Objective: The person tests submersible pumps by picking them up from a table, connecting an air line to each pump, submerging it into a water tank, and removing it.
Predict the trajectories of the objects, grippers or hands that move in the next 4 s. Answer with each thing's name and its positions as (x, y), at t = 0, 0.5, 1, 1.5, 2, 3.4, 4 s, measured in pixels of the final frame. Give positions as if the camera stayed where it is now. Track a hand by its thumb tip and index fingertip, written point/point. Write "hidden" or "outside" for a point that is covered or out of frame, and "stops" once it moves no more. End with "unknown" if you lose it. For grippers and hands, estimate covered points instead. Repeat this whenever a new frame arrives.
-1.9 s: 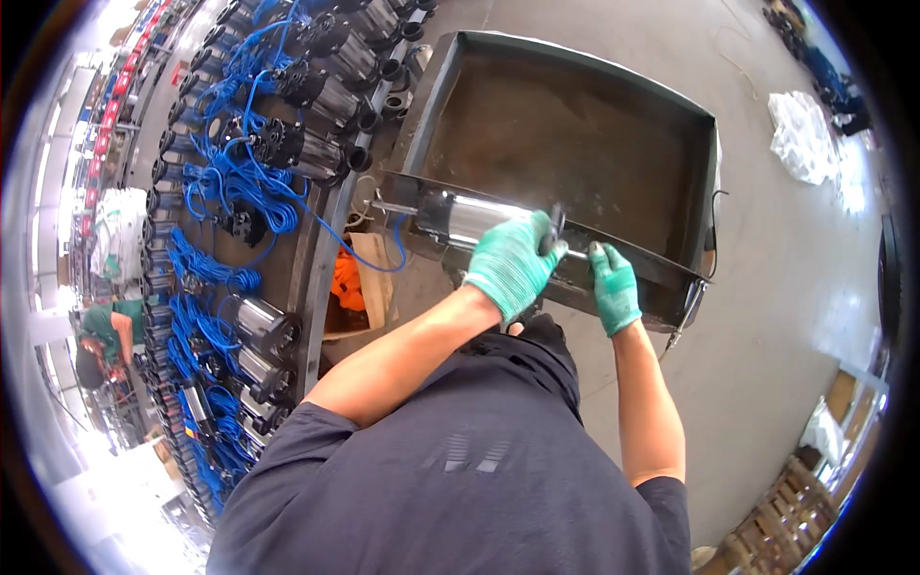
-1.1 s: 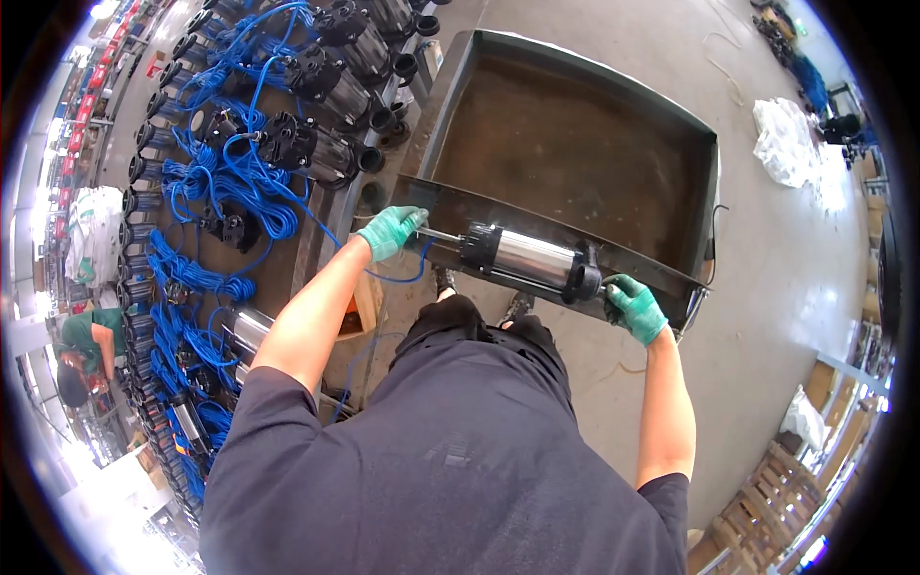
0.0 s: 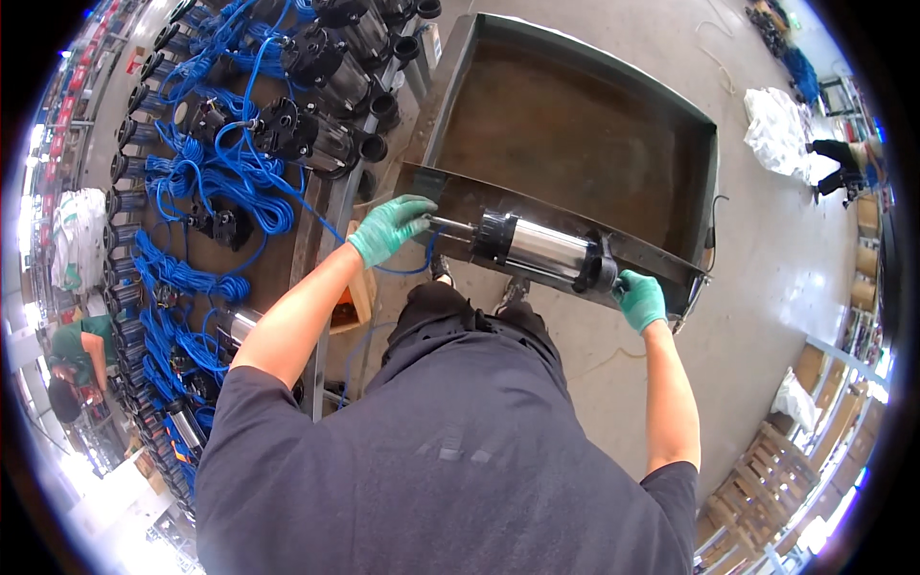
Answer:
steel and black submersible pump with blue cable: (546, 250) (546, 250) (546, 250) (546, 250) (546, 250) (594, 257) (576, 249)
metal T-handle socket wrench: (450, 226) (450, 224) (450, 224) (448, 223) (415, 188) stops
short metal tube fitting: (620, 285) (618, 284) (621, 282) (623, 279) (638, 280) hidden hidden
left hand: (432, 221)/(433, 203) (431, 223)/(432, 202) (429, 215)/(435, 201) (422, 200)/(424, 208) (395, 188)/(397, 214) (535, 245)/(529, 234) (527, 230)/(518, 236)
right hand: (612, 287)/(621, 286) (629, 280)/(624, 272) (612, 290)/(606, 282) (624, 271)/(615, 263) (665, 286)/(655, 282) (612, 274)/(615, 260) (589, 270)/(590, 271)

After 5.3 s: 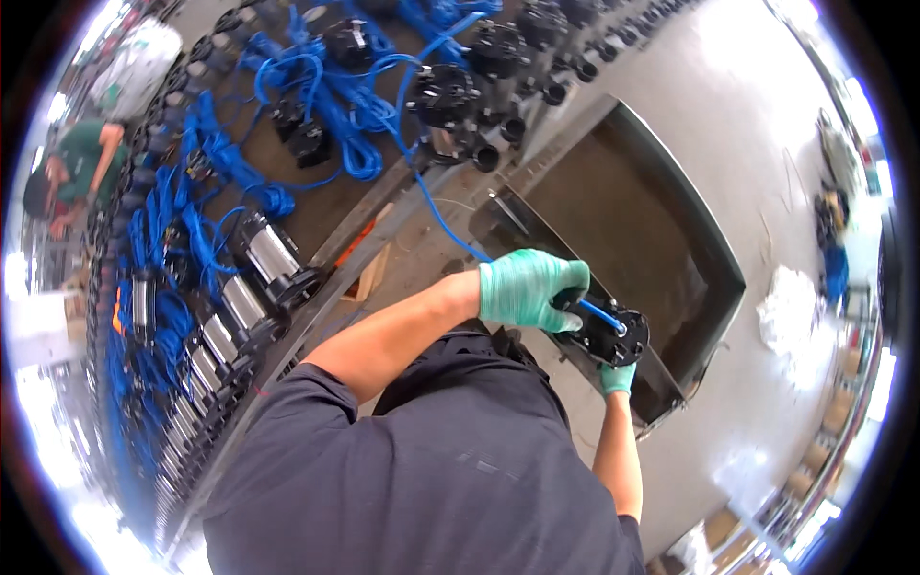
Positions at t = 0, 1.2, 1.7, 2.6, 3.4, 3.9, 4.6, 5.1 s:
steel and black submersible pump with blue cable: (607, 331) (420, 229) (309, 208) stops
left hand: (571, 318)/(573, 294) (355, 137)/(358, 118) (253, 156)/(258, 154) (437, 93)/(415, 71) (169, 227)/(160, 219) (218, 105)/(212, 107) (251, 129)/(250, 123) (278, 163)/(270, 152)
right hand: (599, 337)/(610, 318) (472, 261)/(477, 245) (329, 208)/(342, 209) (557, 296)/(546, 293) (571, 295)/(561, 288) (520, 307)/(513, 303) (538, 356)/(537, 351) (499, 325)/(497, 321)

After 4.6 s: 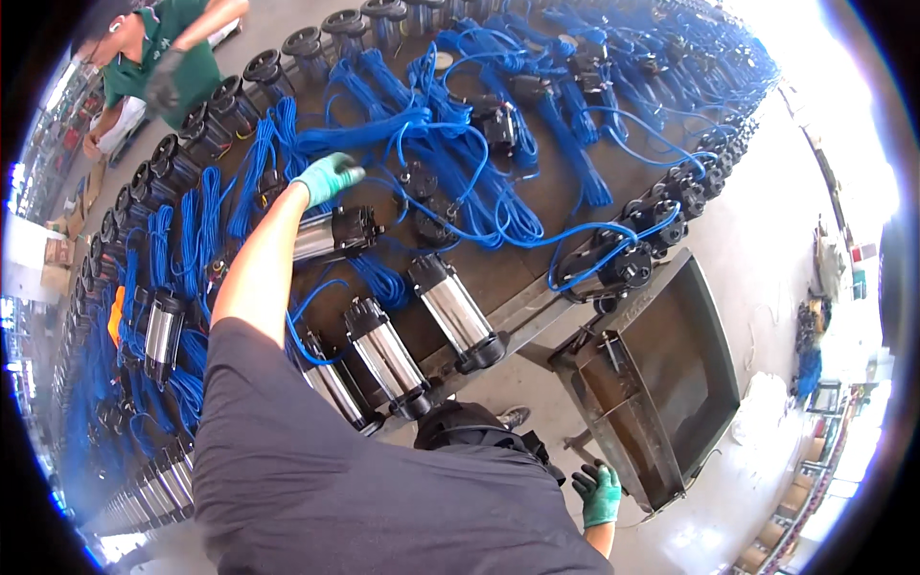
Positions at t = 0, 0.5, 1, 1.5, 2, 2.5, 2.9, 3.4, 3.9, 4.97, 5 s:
steel and black submersible pump with blue cable: (331, 234) (331, 234) (305, 259) (381, 424) (730, 478) (710, 447) (681, 441) (649, 427) (627, 420) stops
bundled blue power cable: (359, 132) (359, 132) (359, 132) (359, 132) (359, 132) (359, 132) (359, 132) (359, 132) (359, 132) (403, 179) (408, 183)
left hand: (360, 174)/(354, 162) (397, 236)/(383, 214) (355, 173)/(334, 185) (172, 93)/(178, 189) (805, 402)/(748, 443) (769, 436)/(747, 449) (746, 379)/(734, 403) (624, 336)/(619, 348) (604, 377)/(599, 373) (422, 186)/(429, 207) (440, 191)/(447, 213)
right hand: (604, 466)/(599, 459) (583, 442)/(577, 435) (580, 443)/(573, 435) (555, 387)/(546, 375) (646, 426)/(604, 380) (677, 433)/(661, 405) (631, 446)/(637, 415) (658, 452)/(665, 431) (658, 443)/(656, 432) (663, 447)/(663, 430) (663, 449)/(664, 432)

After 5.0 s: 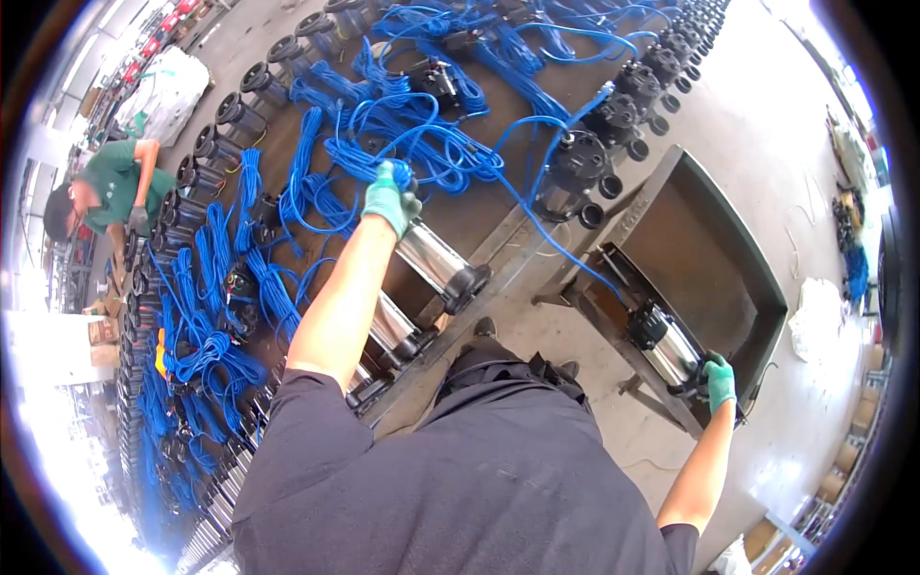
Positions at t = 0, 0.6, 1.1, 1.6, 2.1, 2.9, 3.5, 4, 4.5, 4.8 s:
steel and black submersible pump with blue cable: (666, 348) (659, 342) (634, 325) (634, 323) (632, 323) (632, 322) (638, 322) (640, 331) (638, 329) (635, 324)
short metal tube fitting: hidden hidden (705, 429) (681, 393) (679, 374) (671, 372) (678, 373) (666, 371) (673, 376) (677, 378)
bundled blue power cable: (367, 161) (453, 156) stops
left hand: (390, 157)/(401, 173) (606, 310)/(603, 291) (622, 315)/(605, 283) (620, 314)/(603, 286) (620, 316)/(600, 285) (620, 316)/(600, 284) (624, 314)/(608, 284) (626, 320)/(609, 295) (623, 318)/(606, 291) (620, 315)/(605, 288)
right hand: (708, 367)/(706, 348) (696, 357)/(702, 347) (698, 433)/(707, 437) (688, 408)/(687, 401) (687, 382)/(687, 376) (685, 373)/(679, 371) (693, 370)/(678, 371) (681, 366)/(674, 365) (686, 367)/(666, 385) (675, 388)/(684, 371)

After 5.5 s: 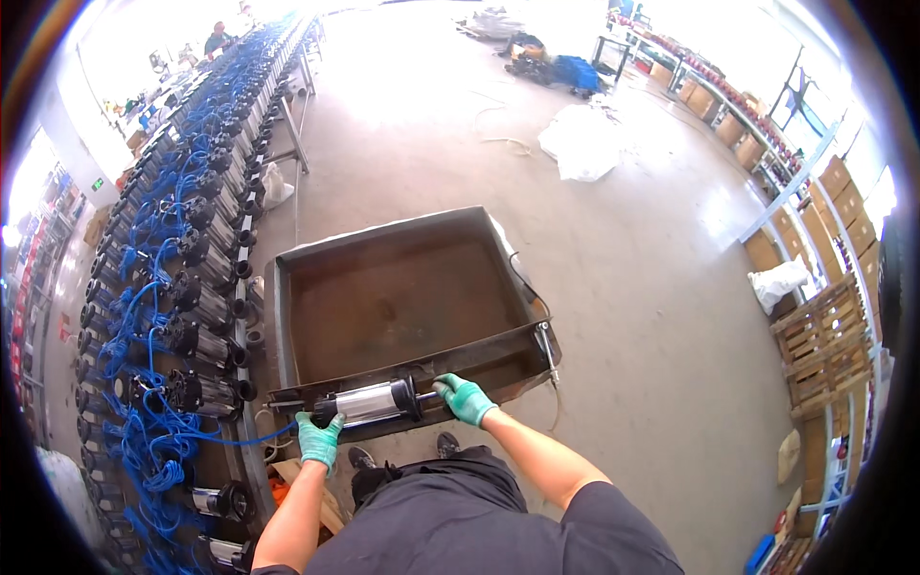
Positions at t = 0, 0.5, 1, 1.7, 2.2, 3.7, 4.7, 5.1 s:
metal T-handle socket wrench: (286, 404) (286, 404) (286, 404) (286, 404) (286, 404) (289, 406) (316, 419) (318, 417)
metal air nozzle with hose: (548, 352) (548, 352) (553, 354) (487, 421) (477, 421) (543, 352) stops
left hand: (343, 416)/(318, 411) (342, 423)/(318, 418) (343, 417)/(318, 414) (344, 423)/(315, 418) (341, 424)/(314, 421) (270, 404)/(265, 399) (302, 409)/(313, 418) (316, 429)/(316, 420)
right hand: (437, 385)/(439, 376) (449, 412)/(448, 398) (542, 374)/(565, 365) (476, 377)/(470, 381) (467, 379)/(460, 387) (414, 353)/(423, 344) (399, 365)/(402, 361) (398, 365)/(402, 361)

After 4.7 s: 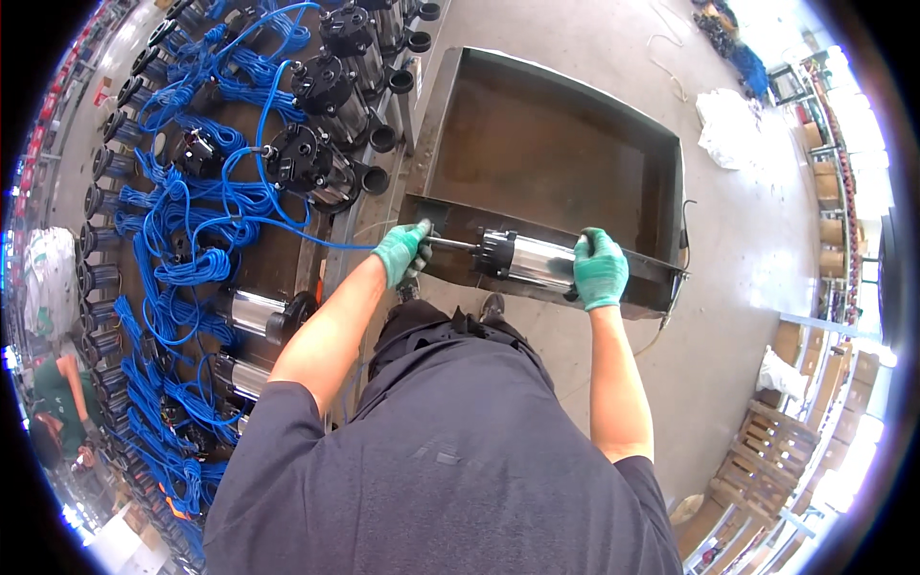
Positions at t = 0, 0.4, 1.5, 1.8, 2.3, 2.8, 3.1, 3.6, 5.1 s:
metal T-handle socket wrench: (450, 243) (451, 241) (455, 239) (442, 241) (444, 238) (445, 240) (450, 238) (448, 242) (481, 242)
metal air nozzle with hose: (674, 296) (674, 296) (674, 296) (674, 296) (674, 296) (674, 296) (674, 296) (674, 296) (670, 278)
left hand: (430, 224)/(435, 237) (437, 252)/(436, 240) (439, 244)/(445, 225) (428, 246)/(415, 241) (430, 236)/(419, 224) (425, 235)/(428, 233) (434, 242)/(433, 233) (429, 252)/(419, 241) (446, 230)/(439, 209)
right hand: (585, 237)/(587, 233) (584, 237)/(587, 234) (585, 236)/(587, 235) (574, 239)/(577, 237) (575, 237)/(578, 235) (572, 240)/(575, 239) (577, 240)/(581, 239) (578, 239)/(581, 235) (661, 289)/(653, 290)

